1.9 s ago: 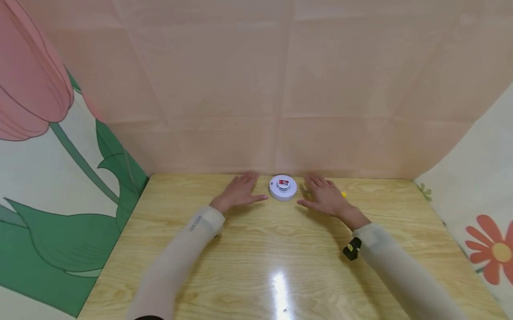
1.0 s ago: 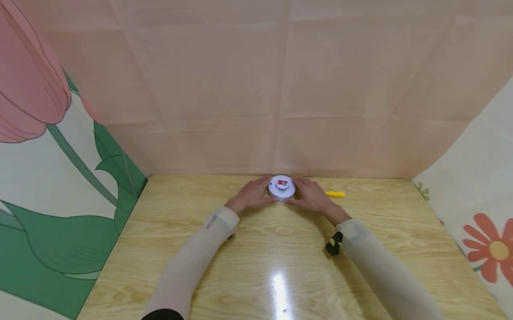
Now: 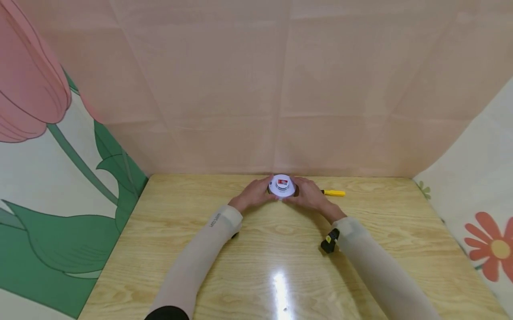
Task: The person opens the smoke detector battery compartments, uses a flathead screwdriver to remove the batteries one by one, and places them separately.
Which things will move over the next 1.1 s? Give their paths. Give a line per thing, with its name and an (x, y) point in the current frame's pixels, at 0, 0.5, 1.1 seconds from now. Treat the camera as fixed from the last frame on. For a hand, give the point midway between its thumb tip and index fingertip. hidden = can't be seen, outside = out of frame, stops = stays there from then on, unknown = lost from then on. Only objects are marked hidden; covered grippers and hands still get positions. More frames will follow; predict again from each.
round white smoke detector: (281, 187) (281, 191) (281, 198)
left hand: (285, 186) (287, 191) (286, 199)
right hand: (295, 189) (295, 192) (295, 201)

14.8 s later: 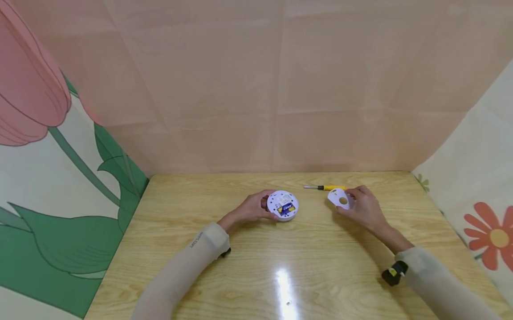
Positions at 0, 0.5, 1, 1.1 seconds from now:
white oval mounting plate: (340, 199) (351, 199) (360, 200) (362, 199)
right hand: (352, 202) (363, 202) (372, 202) (373, 202)

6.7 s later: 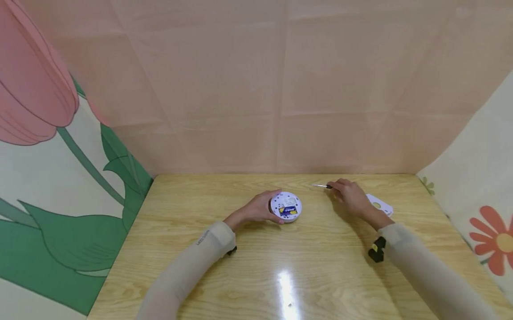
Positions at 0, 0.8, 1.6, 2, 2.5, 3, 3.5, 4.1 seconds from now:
yellow-handled flathead screwdriver: (330, 187) (329, 187) (320, 194) (313, 197) (310, 200) stops
right hand: (340, 187) (338, 187) (329, 194) (325, 198) (322, 201) stops

